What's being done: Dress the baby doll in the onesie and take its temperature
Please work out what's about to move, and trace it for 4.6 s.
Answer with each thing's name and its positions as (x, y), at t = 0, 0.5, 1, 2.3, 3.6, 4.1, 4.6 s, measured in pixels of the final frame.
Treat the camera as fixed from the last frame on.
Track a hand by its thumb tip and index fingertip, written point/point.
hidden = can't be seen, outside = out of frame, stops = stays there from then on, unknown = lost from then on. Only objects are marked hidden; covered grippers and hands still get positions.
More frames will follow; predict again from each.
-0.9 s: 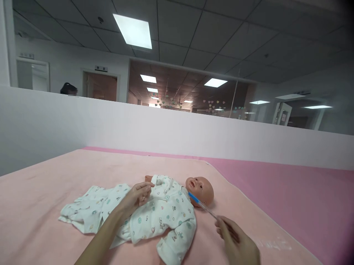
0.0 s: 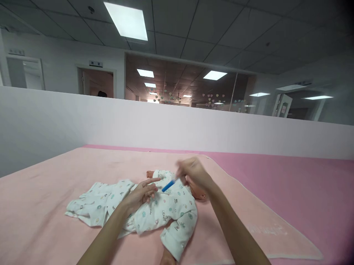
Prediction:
glass thermometer with blue end: (172, 183) (247, 228) hidden (215, 220) stops
white patterned baby onesie: (156, 211) (156, 211) (151, 203) (156, 205) (155, 203) (154, 200) (153, 200)
left hand: (157, 185)/(160, 179) (158, 185)/(161, 182) (179, 183)/(181, 183) (180, 184)/(183, 184) (182, 184)/(184, 185) (181, 188)/(185, 187) (179, 187)/(185, 186)
right hand: (195, 151)/(186, 172) (197, 185)/(196, 208) unknown

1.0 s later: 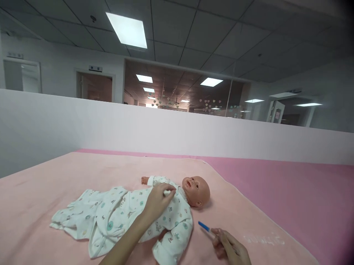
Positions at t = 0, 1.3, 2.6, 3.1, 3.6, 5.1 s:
white patterned baby onesie: (143, 212) (149, 213) (147, 211) (146, 208) (146, 208) (149, 218)
left hand: (173, 190)/(176, 189) (175, 190)/(178, 190) (176, 190)/(178, 192) (176, 194)/(179, 193) (174, 194)/(180, 192) (165, 198)/(168, 196)

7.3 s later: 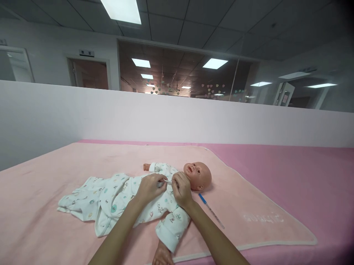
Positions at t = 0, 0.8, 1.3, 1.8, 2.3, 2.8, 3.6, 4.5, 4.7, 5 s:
left hand: (164, 183)/(167, 181) (155, 197)/(156, 194) (152, 195)/(153, 191) (150, 190)/(151, 192) (153, 193)/(153, 192) (151, 190)/(146, 192) (148, 191)/(147, 193) (161, 171)/(164, 167) (170, 171)/(173, 169) (176, 184)/(177, 181)
right hand: (175, 180)/(173, 185) (177, 178)/(177, 183) (177, 178)/(176, 183) (176, 179)/(175, 184) (176, 178)/(175, 183) (176, 178)/(174, 183) (176, 178)/(174, 183) (183, 183)/(178, 181) (211, 202)/(207, 199) (221, 222)/(221, 220)

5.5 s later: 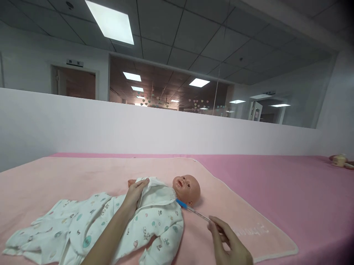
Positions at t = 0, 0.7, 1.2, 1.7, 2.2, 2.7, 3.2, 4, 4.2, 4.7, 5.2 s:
white patterned baby onesie: (136, 221) (139, 213) (140, 214) (135, 221) (132, 218) (130, 222) (134, 221) stops
left hand: (150, 179)/(151, 183) (164, 181)/(158, 190) (149, 183)/(152, 179) (146, 184)/(144, 185) (148, 183)/(147, 186) (148, 182)/(142, 191) (151, 183)/(145, 192) (149, 187)/(146, 192) stops

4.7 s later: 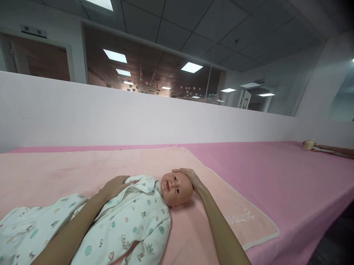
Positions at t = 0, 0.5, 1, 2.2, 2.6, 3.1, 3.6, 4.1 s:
white patterned baby onesie: (116, 218) (115, 219) (115, 219) (116, 219) (116, 219) (110, 226) (113, 224) (113, 222)
left hand: (134, 182)/(132, 187) (134, 181)/(131, 187) (134, 181)/(132, 187) (134, 180)/(131, 186) (134, 180)/(131, 185) (150, 181)/(153, 172) (139, 174)/(144, 179) (136, 184)/(144, 187)
right hand: (180, 169)/(175, 168) (181, 168)/(179, 162) (181, 168)/(175, 171) (181, 168)/(175, 171) (181, 168)/(177, 172) (178, 172)/(174, 171) (156, 189)/(150, 189) (148, 186)/(143, 187)

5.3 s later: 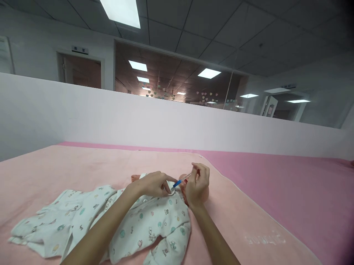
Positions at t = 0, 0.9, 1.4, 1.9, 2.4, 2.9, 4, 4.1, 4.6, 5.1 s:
glass thermometer with blue end: (183, 179) (161, 169) (164, 174) (163, 174) (162, 175) (163, 176) (166, 176) stops
left hand: (167, 193)/(179, 183) (157, 167)/(159, 154) (158, 171)/(160, 168) (159, 163)/(161, 160) (158, 162)/(162, 163) (159, 162)/(162, 165) (161, 169)/(163, 166) stops
right hand: (197, 169)/(191, 165) (175, 181)/(171, 177) (178, 179)/(176, 175) (178, 179)/(175, 176) (179, 180)/(175, 176) (179, 179)/(176, 175) (182, 178)/(179, 172) stops

